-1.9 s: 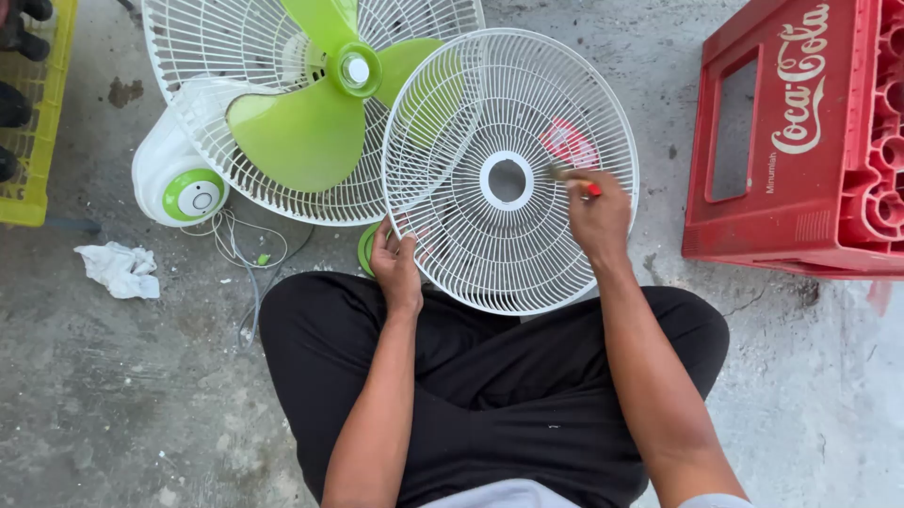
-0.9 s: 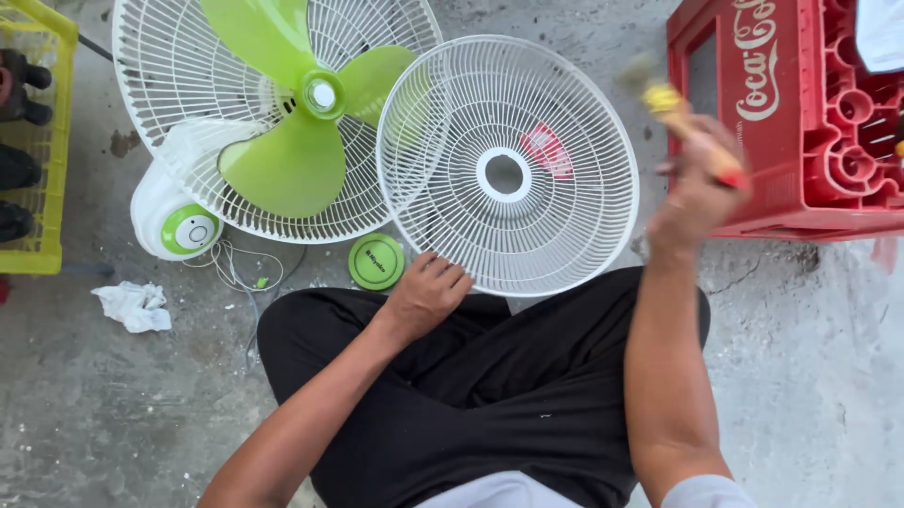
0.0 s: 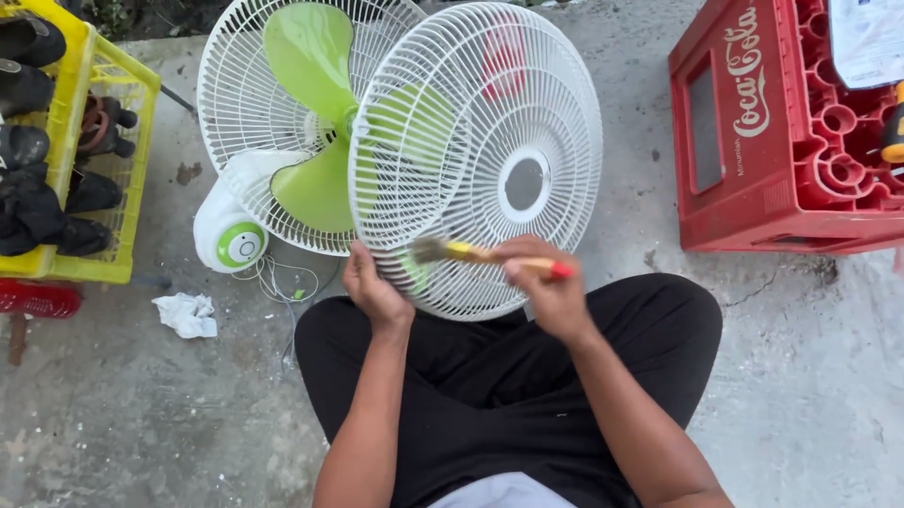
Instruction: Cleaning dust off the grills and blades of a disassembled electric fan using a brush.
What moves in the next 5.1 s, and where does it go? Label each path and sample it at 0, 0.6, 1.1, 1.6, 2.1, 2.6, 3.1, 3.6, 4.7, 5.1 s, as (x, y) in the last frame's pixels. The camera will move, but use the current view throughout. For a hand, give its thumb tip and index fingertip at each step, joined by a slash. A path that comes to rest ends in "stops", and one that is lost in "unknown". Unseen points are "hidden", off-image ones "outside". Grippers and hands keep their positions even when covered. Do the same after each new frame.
white front fan grill: (487, 167) (456, 170) (441, 176) (443, 173) (428, 173) (429, 173) (431, 168) (379, 112) (377, 90) (377, 80)
wooden paintbrush with red tip: (487, 255) (565, 205) (543, 228) (547, 203) (581, 201) (561, 210) (527, 265) (528, 282) (535, 292) (528, 285)
left hand: (352, 246)/(373, 230) (314, 260)/(343, 242) (306, 266)/(336, 247) (307, 267)/(338, 250) (291, 272)/(321, 250) (288, 273)/(318, 250) (288, 272)/(316, 245) (267, 235)/(293, 203) (268, 230)/(288, 195) (265, 230)/(288, 197)
right hand: (507, 270)/(495, 259) (572, 215)/(569, 204) (553, 226)/(547, 221) (553, 206)/(545, 199) (592, 199)/(587, 193) (572, 203)/(562, 203) (535, 260)/(528, 257) (525, 285)/(524, 275) (537, 301)/(538, 293) (533, 298)/(534, 286)

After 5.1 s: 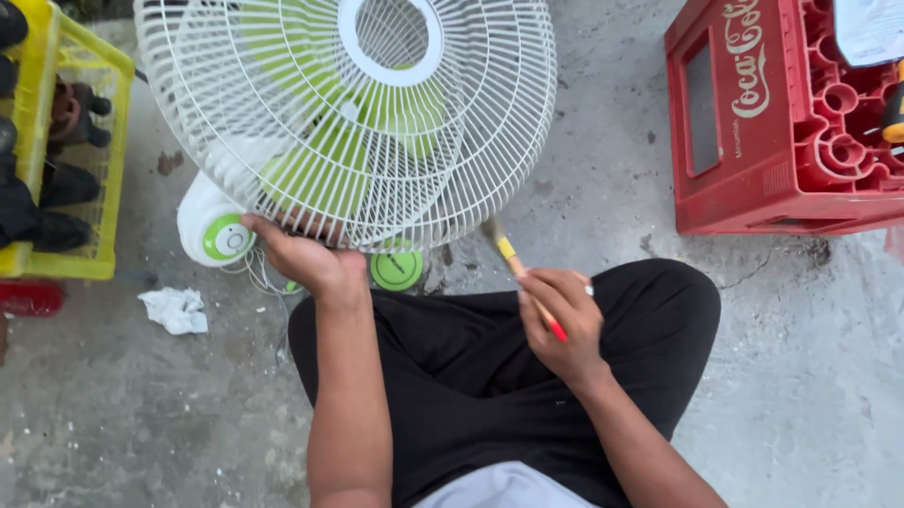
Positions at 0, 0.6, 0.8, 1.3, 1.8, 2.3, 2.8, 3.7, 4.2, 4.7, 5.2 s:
white front fan grill: (356, 59) (342, 70) (344, 76) (334, 77) (290, 117) (343, 149) (464, 132) (518, 96) (515, 100) (496, 112) (507, 122)
wooden paintbrush with red tip: (523, 275) (530, 283) (532, 281) (559, 268) (617, 210) (667, 152) (608, 112) (651, 102) (651, 113) (631, 127) (648, 154)
round green grill cap: (395, 264) (395, 264) (395, 264) (395, 264) (395, 264) (395, 264) (395, 264) (391, 260) (422, 222) (431, 176) (420, 161)
left hand: (242, 225)/(265, 188) (231, 234)/(255, 194) (229, 242)/(252, 201) (217, 248)/(237, 200) (168, 272)/(193, 224) (185, 272)/(209, 226) (270, 203)/(299, 173) (361, 267)/(405, 237) (463, 248)/(395, 197) (470, 211)/(399, 163) (448, 201)/(394, 161)
right hand: (528, 289)/(529, 277) (530, 289)/(529, 280) (537, 291)/(537, 281) (561, 286)/(561, 274) (634, 223)/(629, 210) (679, 157)/(674, 144) (677, 106)/(621, 110) (707, 107)/(670, 95) (715, 111)/(675, 97) (686, 124)/(645, 117) (701, 174)/(664, 189)

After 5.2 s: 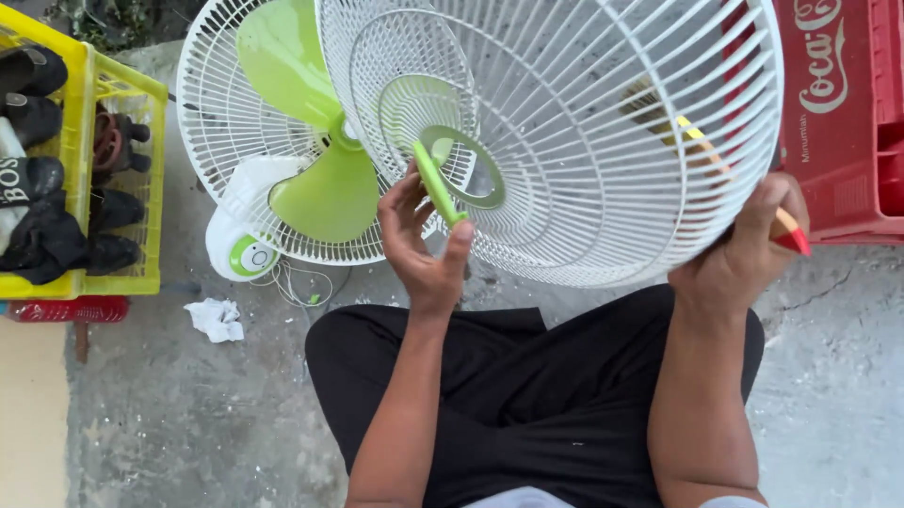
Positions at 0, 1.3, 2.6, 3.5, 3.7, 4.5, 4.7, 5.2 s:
white front fan grill: (544, 124) (539, 151) (606, 220) (598, 203) (601, 210) (589, 105) (520, 131) (491, 162)
wooden paintbrush with red tip: (713, 162) (650, 229) (730, 260) (728, 239) (734, 242) (811, 95) (703, 107) (673, 121)
round green grill cap: (438, 183) (452, 169) (552, 205) (542, 200) (553, 201) (577, 170) (536, 204) (511, 229)
left hand: (471, 221)/(417, 175) (482, 207)/(416, 165) (562, 214)/(538, 162) (557, 217)/(516, 168) (563, 221)/(535, 165) (417, 241)/(397, 203) (340, 246)/(359, 208) (305, 246)/(345, 228)
right hand: (782, 191)/(732, 205) (711, 282)/(675, 287) (782, 267)/(741, 257) (780, 236)/(745, 232) (786, 237)/(752, 231) outside/(877, 42) (798, 101)/(747, 77) (727, 102)/(688, 121)

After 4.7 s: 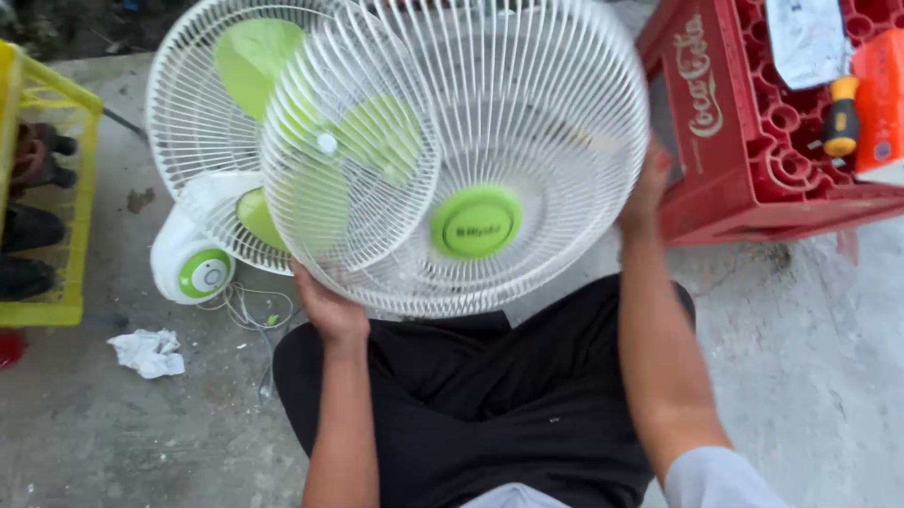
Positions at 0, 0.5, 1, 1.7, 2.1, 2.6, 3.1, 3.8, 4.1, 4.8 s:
white front fan grill: (460, 158) (435, 187) (436, 200) (438, 201) (439, 203) stops
wooden paintbrush with red tip: (599, 143) (579, 153) (629, 140) (498, 277) (522, 258) (535, 274) (490, 269) (495, 269) (499, 266) (498, 282)
round green grill cap: (476, 223) (453, 249) (447, 259) (446, 261) (447, 264) (444, 264) (445, 267) stops
left hand: (290, 268)/(306, 232) (244, 274)/(288, 255) (367, 203)/(290, 141) (365, 206)/(288, 148) (366, 211)/(290, 152) (361, 212)/(284, 154) (361, 217)/(282, 155) (358, 219)/(286, 159) (361, 220)/(283, 158) (357, 228)/(273, 167)
right hand: (662, 137)/(626, 121) (615, 138)/(589, 153) (633, 138)/(617, 140) (496, 287)/(506, 279) (525, 257)/(533, 248) (542, 259)/(543, 258) (482, 265)/(471, 192) (487, 255)/(477, 200) (488, 254)/(476, 199) (487, 270)/(478, 244)

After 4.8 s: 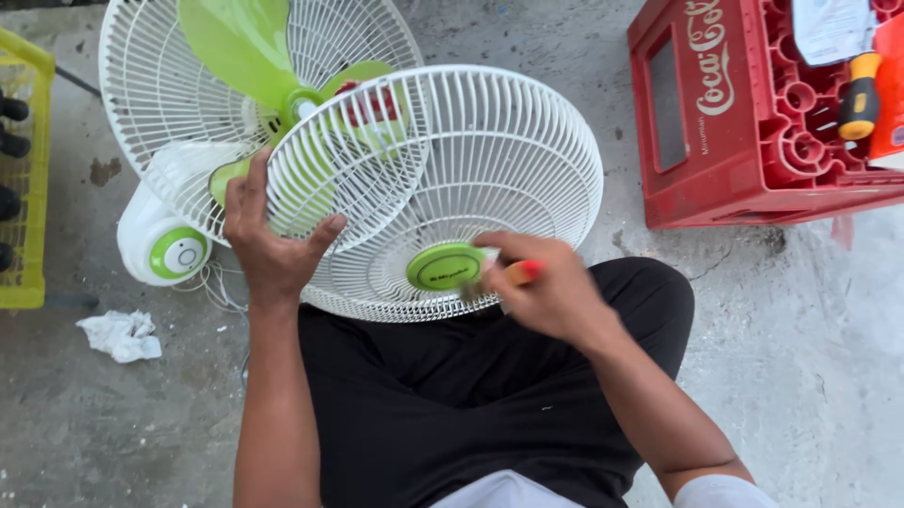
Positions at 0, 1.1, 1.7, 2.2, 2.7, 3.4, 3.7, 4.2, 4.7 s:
white front fan grill: (438, 199) (422, 208) (410, 168) (410, 165) (402, 174) (410, 206) (411, 211) (414, 199) (382, 197)
wooden paintbrush with red tip: (501, 279) (492, 257) (401, 279) (393, 291) (500, 215) (453, 136) (442, 144) (443, 191) (513, 289)
round green grill cap: (445, 267) (448, 261) (440, 227) (443, 216) (443, 224) (462, 257) (468, 262) (452, 259) (430, 232)
left hand: (354, 218)/(263, 150) (351, 224)/(258, 170) (264, 161)/(249, 130) (244, 168)/(246, 144) (242, 195)/(243, 169) (297, 221)/(273, 190) (310, 226)/(283, 194) (293, 215)/(267, 188) (216, 228)/(204, 208)
right hand: (491, 266)/(482, 239) (495, 269)/(493, 247) (407, 298)/(396, 267) (388, 308)/(371, 286) (504, 219)/(498, 195) (441, 110)/(456, 129) (415, 142)/(427, 130) (421, 204)/(440, 190) (498, 283)/(497, 281)

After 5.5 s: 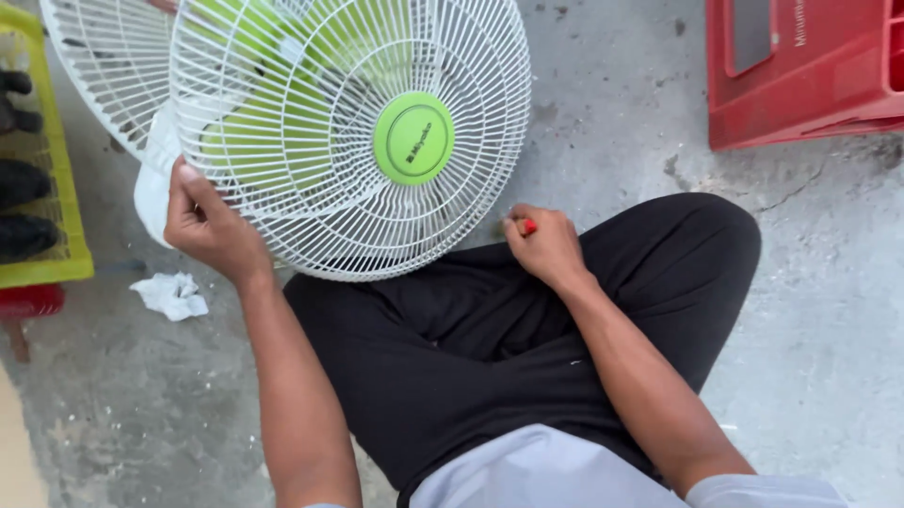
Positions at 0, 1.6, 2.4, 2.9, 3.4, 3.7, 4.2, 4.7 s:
white front fan grill: (362, 120) outside hidden hidden outside stops
wooden paintbrush with red tip: (523, 227) outside hidden hidden hidden (542, 31) (547, 30) outside
round green grill cap: (412, 138) outside hidden hidden outside stops
white electric fan with green blades: (226, 85) (226, 85) (226, 85) (226, 85) (226, 85) (271, 20) (268, 20) (393, 63)
right hand: (508, 216)/(507, 218) outside unknown

